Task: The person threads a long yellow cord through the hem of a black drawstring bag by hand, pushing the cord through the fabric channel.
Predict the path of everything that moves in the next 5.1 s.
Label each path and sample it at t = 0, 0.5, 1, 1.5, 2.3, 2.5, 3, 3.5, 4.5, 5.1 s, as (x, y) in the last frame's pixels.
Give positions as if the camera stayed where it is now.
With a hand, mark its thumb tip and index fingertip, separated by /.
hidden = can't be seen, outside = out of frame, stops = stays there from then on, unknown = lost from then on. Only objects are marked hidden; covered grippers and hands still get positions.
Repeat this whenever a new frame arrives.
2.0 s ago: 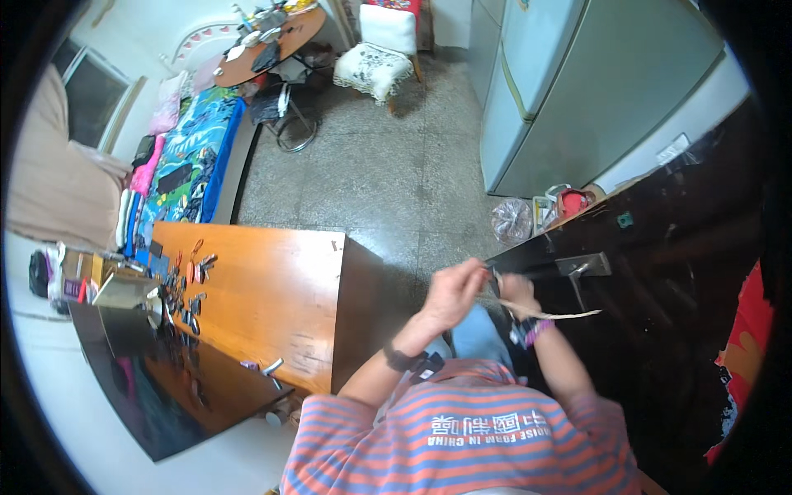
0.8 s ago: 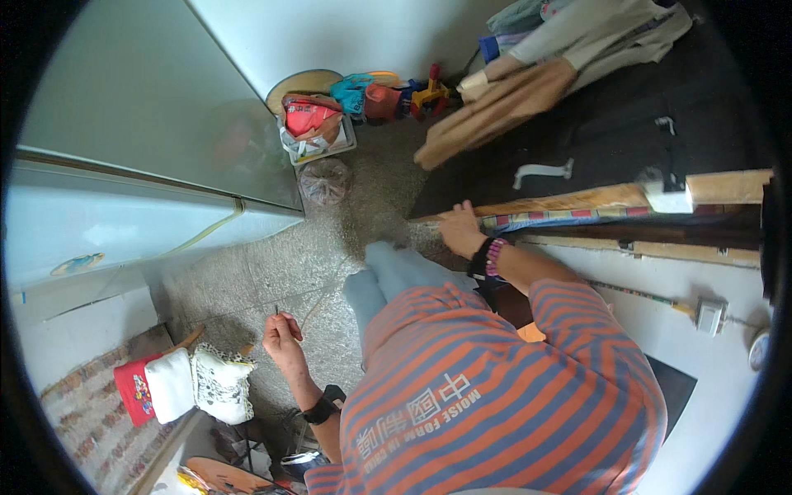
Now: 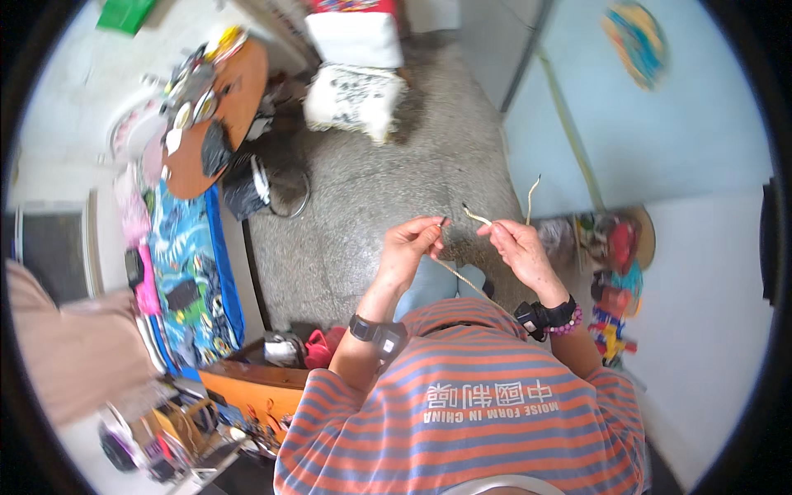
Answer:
yellow braided cord with black tips: (460, 276) (258, 178) (222, 163) (214, 169) (282, 165) (297, 156) (313, 114) (302, 101) (300, 97) (297, 97)
yellow braided cord with black tips: (497, 225) (297, 168) (227, 149) (206, 167) (271, 160) (288, 153) (310, 111) (300, 99) (297, 94) (298, 90)
left hand: (436, 227)/(444, 221) (282, 170)/(284, 168) (223, 159)/(221, 164) (210, 173)/(210, 177) (278, 160)/(275, 165) (297, 152)/(295, 158) (313, 116)/(312, 121) (303, 106)/(302, 109) (301, 97)/(300, 102) (297, 97)/(294, 97)
right hand: (492, 228)/(480, 232) (303, 165)/(298, 168) (229, 154)/(223, 159) (204, 170)/(209, 172) (271, 156)/(270, 162) (288, 149)/(286, 153) (311, 109)/(309, 112) (298, 95)/(298, 98) (295, 93)/(297, 97) (292, 98)/(294, 99)

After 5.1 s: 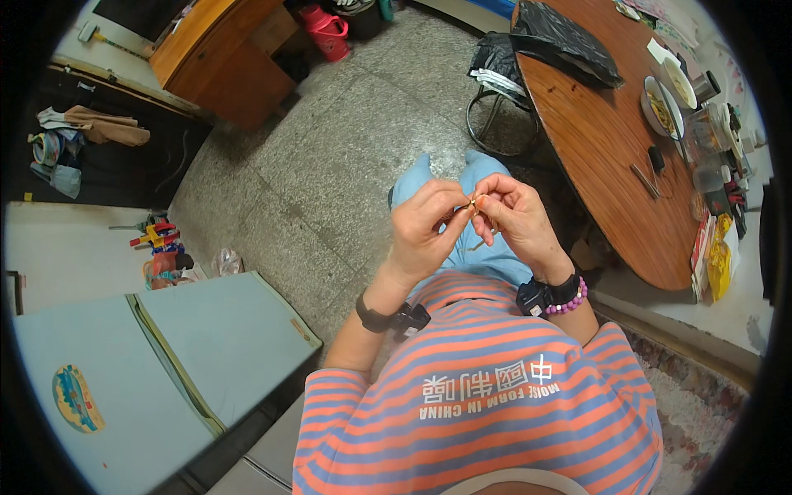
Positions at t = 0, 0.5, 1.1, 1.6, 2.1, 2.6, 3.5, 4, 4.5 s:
yellow braided cord with black tips: (467, 207) (461, 217) (460, 221) (458, 212) (480, 225) (462, 238) (467, 246) (477, 243) (471, 240)
yellow braided cord with black tips: (479, 223) (475, 210) (472, 219) (479, 222) (492, 224) (471, 232) (487, 239) (507, 242) (491, 243)
left hand: (469, 206)/(466, 200) (472, 220)/(466, 208) (470, 220)/(466, 214) (473, 215)/(468, 210) (479, 215)/(483, 214) (466, 226)/(469, 230) (460, 236)/(457, 234) (468, 236)/(467, 228) (456, 230)/(441, 236)
right hand: (480, 197)/(474, 200) (477, 212)/(476, 199) (477, 218)/(473, 211) (482, 214)/(480, 209) (492, 217)/(488, 211) (475, 224)/(478, 221) (495, 242)/(507, 237) (496, 249)/(497, 235) (500, 242)/(500, 241)

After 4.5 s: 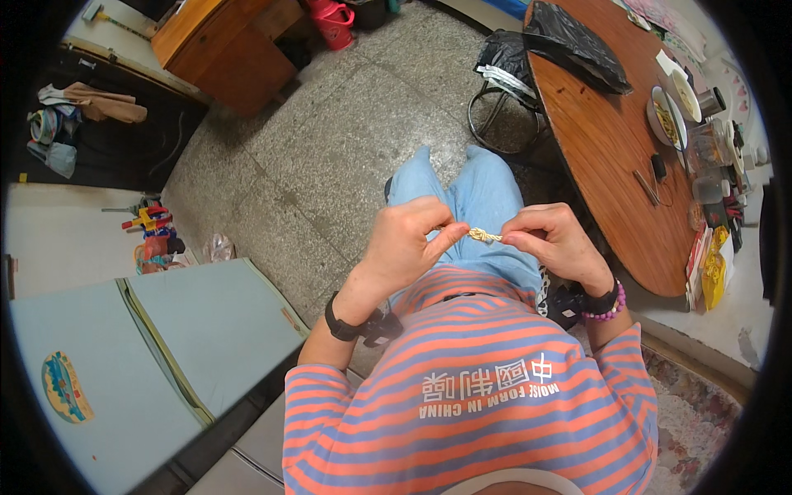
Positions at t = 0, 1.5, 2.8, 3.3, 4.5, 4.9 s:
yellow braided cord with black tips: (474, 233) (404, 230) (416, 122) (444, 109) (439, 206) (458, 201)
yellow braided cord with black tips: (494, 238) (419, 243) (455, 144) (496, 147) (509, 223) (489, 189)
left hand: (460, 222)/(444, 228) (369, 192)/(375, 202) (385, 82)/(383, 93) (407, 47)/(409, 61) (461, 242)/(454, 242) (448, 197)/(448, 199)
right hand: (503, 237)/(503, 236) (421, 208)/(436, 220) (440, 151)/(430, 153) (480, 157)/(464, 149) (477, 225)/(464, 221) (468, 201)/(460, 204)

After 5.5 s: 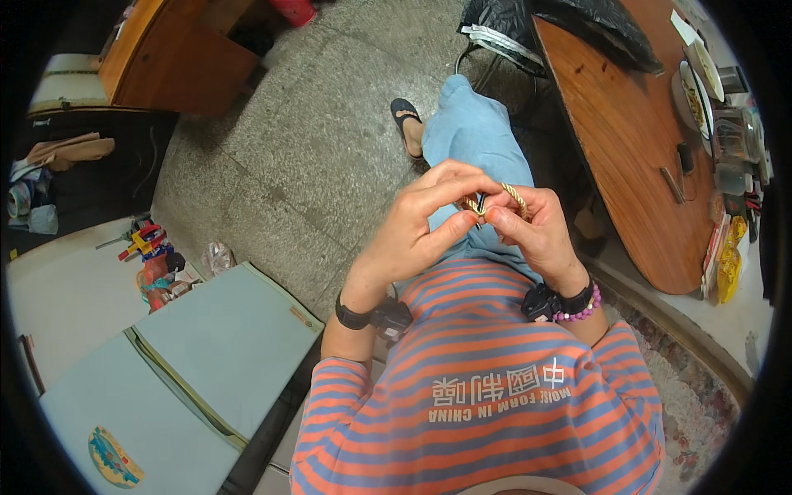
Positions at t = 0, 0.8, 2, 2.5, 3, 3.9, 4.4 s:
yellow braided cord with black tips: (471, 205) (455, 196) (401, 140) (404, 172) (387, 143) (431, 160) (554, 182)
yellow braided cord with black tips: (514, 196) (516, 185) (504, 221) (505, 233) (593, 176) (630, 236) (650, 242)
left hand: (478, 214)/(490, 183) (469, 200)/(454, 200) (354, 106)/(370, 115) (344, 124)/(346, 143) (292, 137)/(295, 149) (325, 79)/(330, 64) (475, 107)/(485, 98)
right hand: (491, 208)/(482, 216) (495, 199)/(488, 209) (532, 183)/(504, 193) (589, 194)/(589, 248) (698, 220)/(685, 239) (692, 224)/(701, 198) (681, 226)/(682, 192)

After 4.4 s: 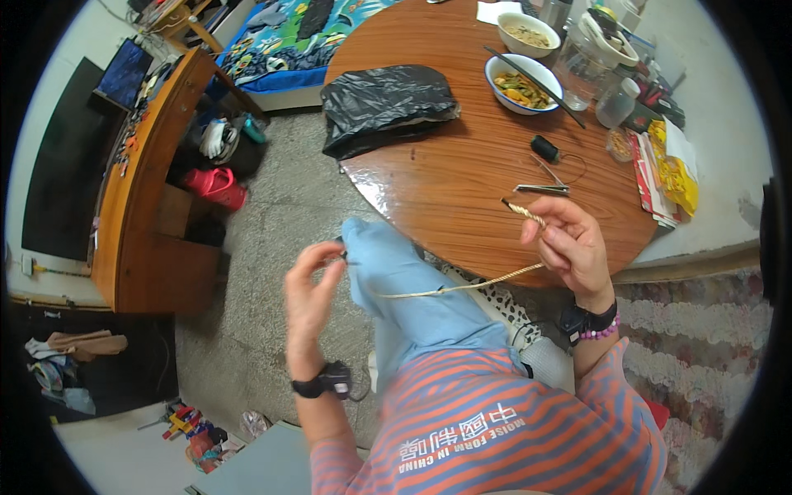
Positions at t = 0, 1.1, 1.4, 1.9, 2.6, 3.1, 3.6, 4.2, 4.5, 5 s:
yellow braided cord with black tips: (520, 271) (514, 249) (516, 255) (478, 272) (423, 319) (428, 317) (411, 300) (410, 288) (445, 296) (461, 288)
black drawstring bag with silver lining: (389, 108) (389, 108) (378, 108) (402, 209) (380, 327) (385, 344) (401, 343) (406, 352) (384, 330) (384, 321)
left hand: (336, 263)/(339, 252) (466, 195)/(460, 183) (414, 123)/(401, 99) (387, 166)/(371, 163) (338, 316)/(327, 327) (366, 364)/(349, 337) (388, 328)/(377, 316) (386, 321)/(393, 325) (347, 303)/(352, 307) (334, 334)/(330, 334)
right hand: (548, 228)/(527, 201) (494, 222)/(489, 214) (502, 217)/(500, 213) (459, 229)/(461, 223) (422, 326)/(423, 318) (426, 324)/(426, 313) (412, 303)/(412, 302) (413, 287)/(410, 290) (455, 255)/(451, 248) (439, 292)/(443, 290)

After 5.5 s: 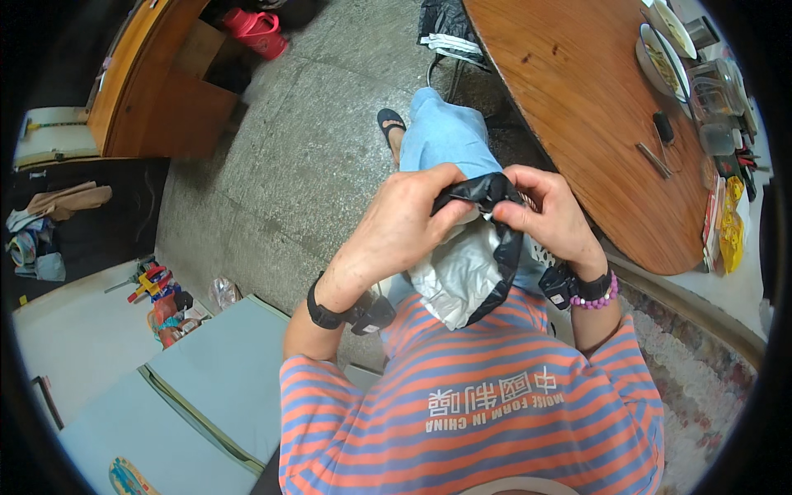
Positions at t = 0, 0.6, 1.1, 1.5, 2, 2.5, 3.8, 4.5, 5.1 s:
yellow braided cord with black tips: (526, 200) hidden hidden hidden hidden hidden (496, 209) (485, 210) (483, 225)
black drawstring bag with silver lining: (468, 247) (480, 246) (495, 251) (486, 249) (483, 251) (480, 255) (484, 244) (472, 254) (462, 246)
left hand: (463, 219)/(462, 184) (450, 211)/(437, 200) (477, 223)/(474, 206) (474, 213)/(475, 212) (476, 209)/(473, 211) (472, 215)/(472, 216) (463, 214)/(467, 201) (457, 210)/(463, 184) (464, 209)/(464, 185)
right hand: (496, 210)/(500, 210) (511, 190)/(507, 209) (502, 195)/(494, 210) (509, 206)/(493, 197) (507, 222)/(509, 207) (506, 212)/(509, 211) (507, 214)/(509, 204) (495, 214)/(491, 205) (490, 226)/(493, 215)

